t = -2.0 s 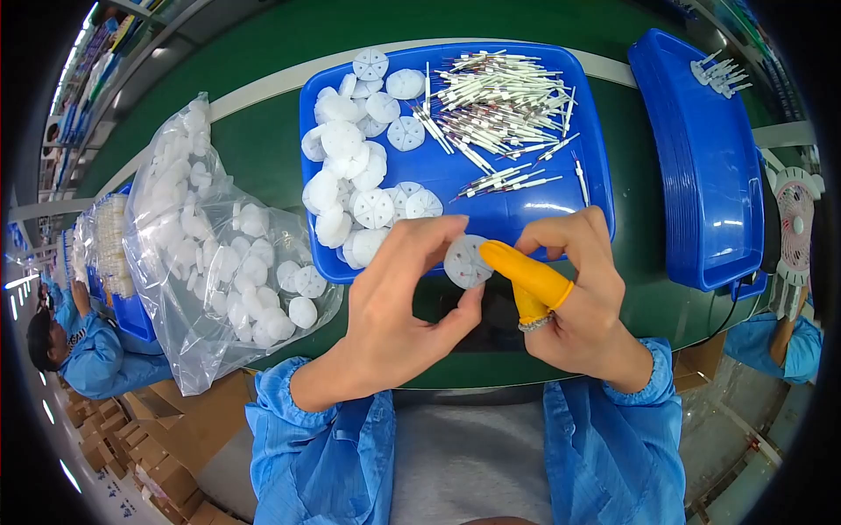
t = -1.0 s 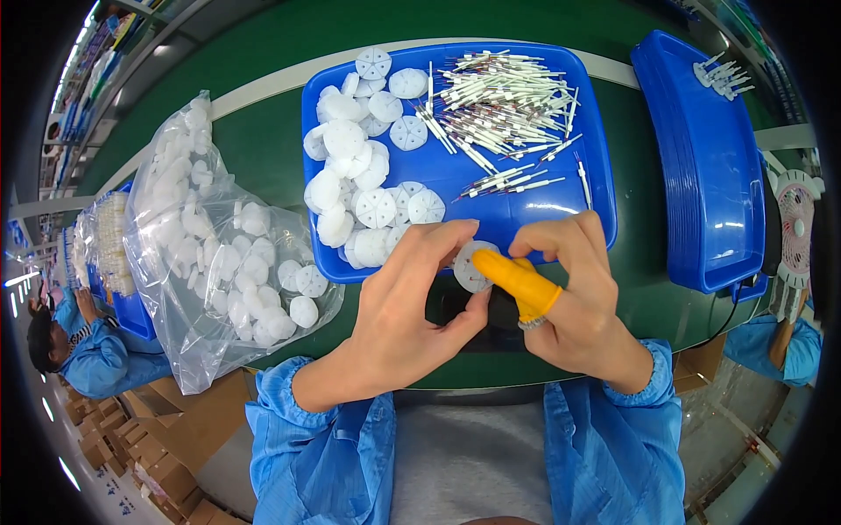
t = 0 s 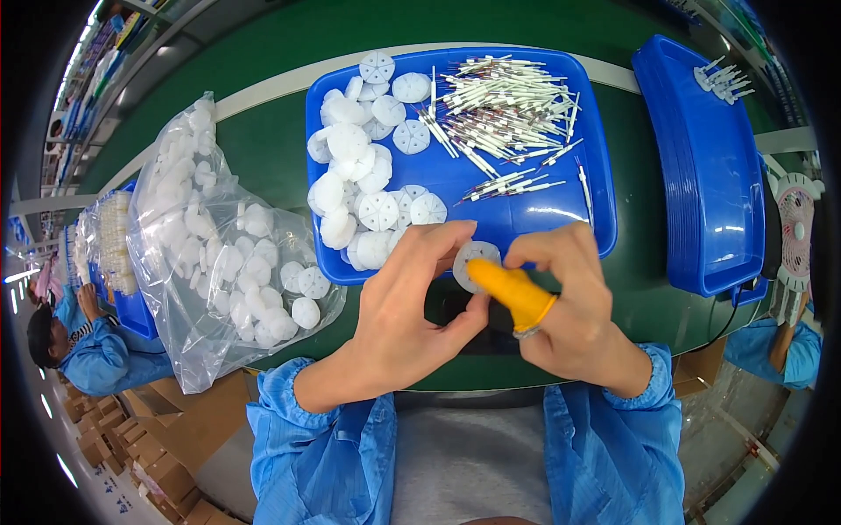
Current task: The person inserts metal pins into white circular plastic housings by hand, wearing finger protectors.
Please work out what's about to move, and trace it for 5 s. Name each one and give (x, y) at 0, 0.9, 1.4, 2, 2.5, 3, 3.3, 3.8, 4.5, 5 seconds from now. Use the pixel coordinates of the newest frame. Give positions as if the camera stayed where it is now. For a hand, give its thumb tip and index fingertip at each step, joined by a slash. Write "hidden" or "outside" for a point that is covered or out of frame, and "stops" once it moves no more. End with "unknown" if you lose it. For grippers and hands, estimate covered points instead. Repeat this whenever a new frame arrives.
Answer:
white round plastic housing: (477, 266) (642, 165) (674, 66) (690, 73) stops
white round plastic housing: hidden hidden hidden hidden hidden (471, 235) (456, 241) (461, 244) (466, 261) (452, 239)
white-sleeved metal pin: hidden hidden hidden hidden hidden (500, 252) (493, 261) (492, 251) (479, 266) (491, 264)
left hand: (473, 293)/(473, 224) (448, 272)/(431, 207) (422, 238)/(423, 212) (410, 164)/(407, 137) (409, 141)/(405, 134) (470, 247)/(469, 215) (456, 248)/(456, 224) (461, 255)/(459, 234) (458, 276)/(462, 255) (447, 249)/(449, 230)
right hand: (523, 315)/(511, 299) (673, 162)/(674, 149) (695, 51)/(695, 37) (580, 186)/(569, 172) (550, 205)/(538, 193) (518, 278)/(511, 249) (526, 300)/(524, 278) (526, 294)/(511, 261) (501, 309)/(506, 290) (548, 222)/(537, 204)

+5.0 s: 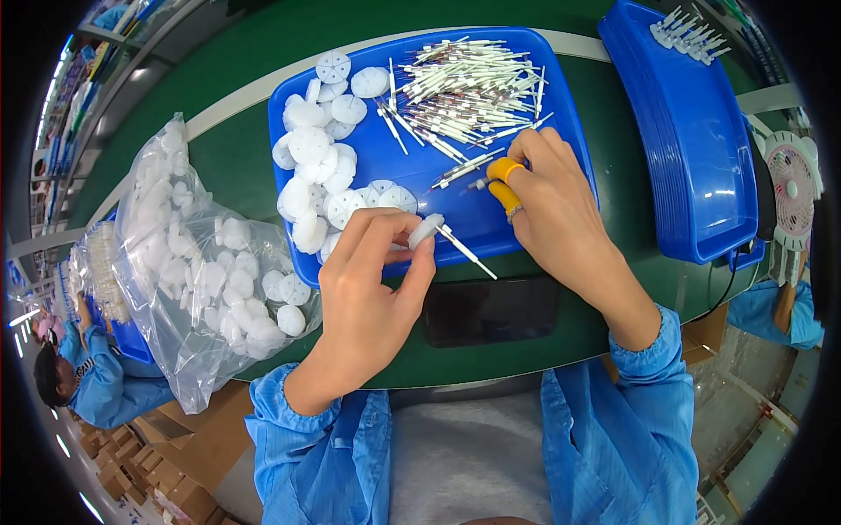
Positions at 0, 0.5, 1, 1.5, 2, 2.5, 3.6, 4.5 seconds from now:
white-sleeved metal pin: (468, 252) (469, 271) (450, 226) (454, 233) (449, 240) (466, 250) hidden hidden
white-sleeved metal pin: (484, 182) (456, 254) (457, 237) (452, 247) (450, 243) (460, 262) (469, 266) (467, 257)
white-sleeved metal pin: hidden hidden hidden hidden hidden (481, 206) (467, 238) (464, 236)
left hand: (421, 242)/(420, 222) (431, 242)/(427, 222) (432, 247)/(418, 235) (430, 253)/(424, 239) (422, 247)/(419, 226) (424, 242)/(419, 223) (433, 245)/(426, 228) (437, 250)/(423, 238)
right hand: (526, 202)/(512, 185) (499, 282)/(475, 255) (499, 271)/(485, 250) (490, 287)/(474, 262) (479, 250)/(456, 227) (509, 228)/(492, 204) (510, 263)/(483, 237) (507, 272)/(484, 240)

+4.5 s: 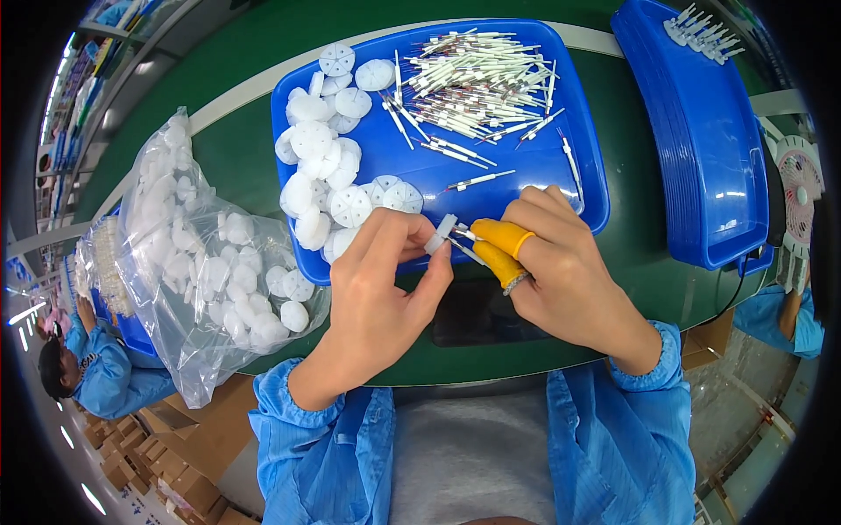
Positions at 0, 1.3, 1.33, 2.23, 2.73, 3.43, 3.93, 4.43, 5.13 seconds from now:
white-sleeved metal pin: (470, 234) (453, 274) (455, 276) hidden hidden hidden hidden hidden hidden
white-sleeved metal pin: (481, 180) (470, 233) (471, 237) (461, 246) (462, 237) (452, 245) hidden hidden hidden
white-sleeved metal pin: (543, 125) (543, 125) (543, 125) (543, 125) (543, 125) (543, 125) (534, 140) (473, 240) (455, 239)
left hand: (443, 248)/(429, 235) (423, 238)/(419, 220) (426, 239)/(421, 221) (431, 238)/(418, 225) (438, 246)/(423, 234) (435, 262)/(433, 239) (426, 239)/(419, 221) (429, 244)/(423, 228) (430, 249)/(423, 233)
right hand: (514, 271)/(491, 238) (514, 266)/(484, 232) (514, 267)/(483, 235) (514, 276)/(490, 253) (510, 270)/(494, 250) (480, 285)/(473, 264) (556, 156)/(547, 142) (508, 260)/(485, 229) (497, 275)/(486, 258)

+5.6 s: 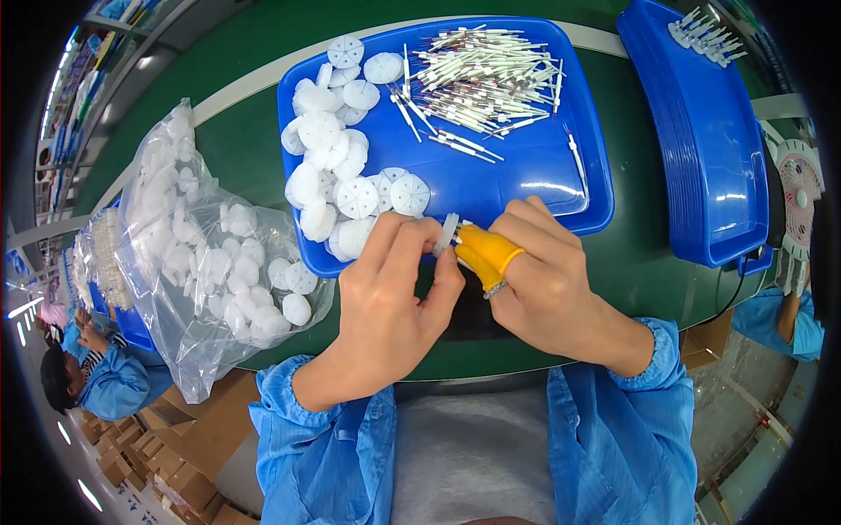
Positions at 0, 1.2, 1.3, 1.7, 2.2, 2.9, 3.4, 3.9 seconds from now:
white round plastic housing: (447, 234) (442, 239) (451, 243) (454, 246) (465, 252) (463, 251) (460, 250) (450, 238)
left hand: (446, 254)/(438, 230) (459, 267)/(441, 201) (457, 274)/(446, 206) (460, 274)/(449, 208) (466, 280)/(461, 211) (470, 281)/(464, 208) (471, 280)/(463, 208) (462, 274)/(448, 195)
right hand: (495, 277)/(479, 254) (530, 276)/(488, 240) (532, 280)/(498, 235) (535, 280)/(500, 234) (529, 288)/(513, 261) (526, 294)/(509, 269) (535, 274)/(478, 241) (528, 303)/(510, 281)

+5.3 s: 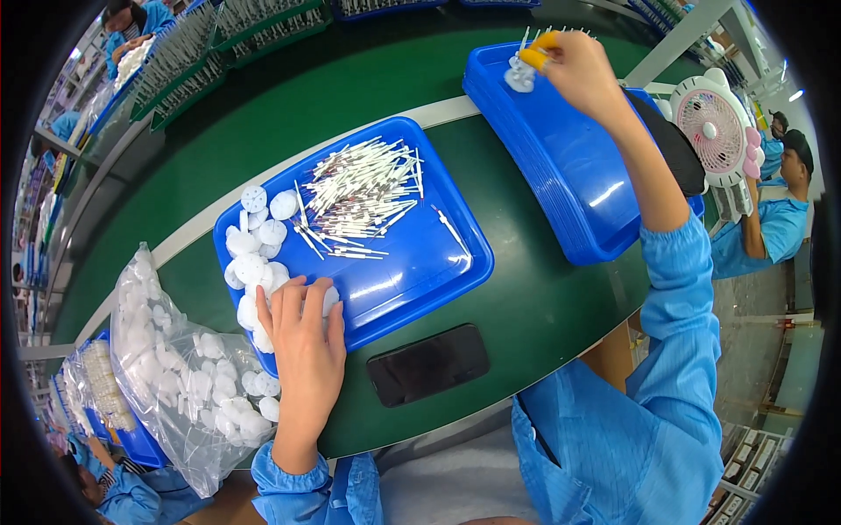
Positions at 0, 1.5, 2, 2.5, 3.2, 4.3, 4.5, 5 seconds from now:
white round plastic housing: (520, 79) (483, 77) stops
white round plastic housing: hidden (352, 317) (348, 318) (355, 322) (326, 314) (349, 321) (348, 320) (356, 322)
white-sleeved metal pin: (452, 231) (376, 319) (383, 315) (377, 325) (367, 319) (371, 311) stops
white-sleeved metal pin: hidden hidden hidden hidden (361, 251) (383, 315) (383, 325) (377, 324)
left hand: (333, 309)/(325, 285) (364, 324)/(359, 310) (354, 326)/(346, 311) (362, 333)/(351, 323) (335, 319)/(324, 307) (359, 326)/(345, 317) (358, 326)/(343, 318) (366, 331)/(353, 324)
right hand: (542, 58)/(538, 47) (423, 339)/(393, 318) (429, 338)/(394, 314) (418, 350)/(393, 330) (379, 266)/(368, 253) (429, 333)/(402, 315) (427, 340)/(400, 324) (415, 343)/(398, 329)

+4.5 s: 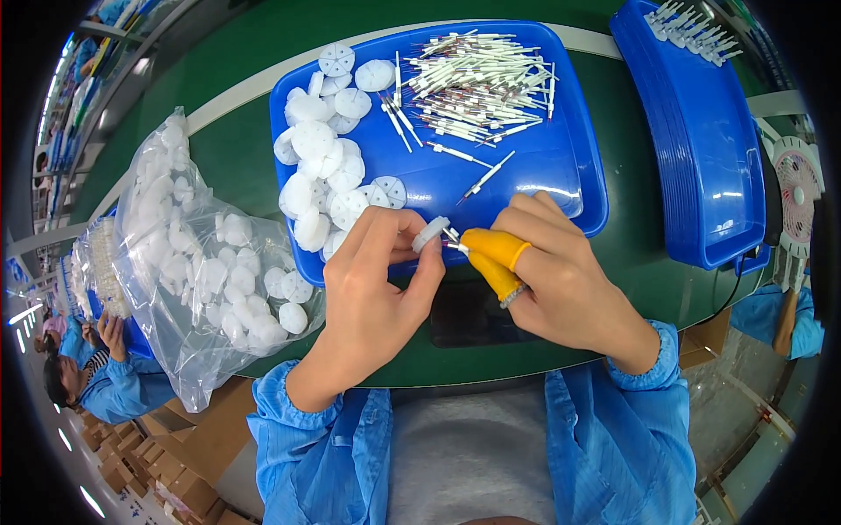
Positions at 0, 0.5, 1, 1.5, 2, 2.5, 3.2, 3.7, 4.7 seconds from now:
white round plastic housing: (430, 234) (439, 238) (436, 233) (427, 228) (432, 233) (436, 238) (415, 220) (427, 235) (435, 246)
white-sleeved metal pin: (456, 236) (459, 232) (462, 245) (466, 258) (472, 255) hidden hidden hidden hidden
white-sleeved metal pin: (464, 249) (455, 246) (448, 240) (462, 264) (470, 256) hidden hidden hidden hidden
white-sleeved metal pin: (490, 175) (490, 175) (490, 175) (476, 218) (470, 233) (457, 242) (445, 258) (451, 287) hidden
white-sleeved metal pin: (459, 154) (459, 154) (459, 154) (459, 154) (459, 154) (459, 154) (449, 153) (452, 251) (452, 248)
left hand: (433, 242)/(420, 228) (441, 252)/(431, 239) (431, 253)/(427, 234) (427, 239)/(423, 222) (437, 245)/(429, 229) (437, 252)/(429, 236) (411, 233)/(408, 218) (430, 244)/(426, 225) (433, 262)/(429, 243)
right hand: (507, 282)/(487, 254) (492, 280)/(481, 260) (482, 266)/(471, 245) (515, 245)/(486, 213) (511, 263)/(495, 243) (491, 279)/(476, 254) (485, 174)/(471, 154) (501, 274)/(478, 250) (485, 287)/(485, 269)

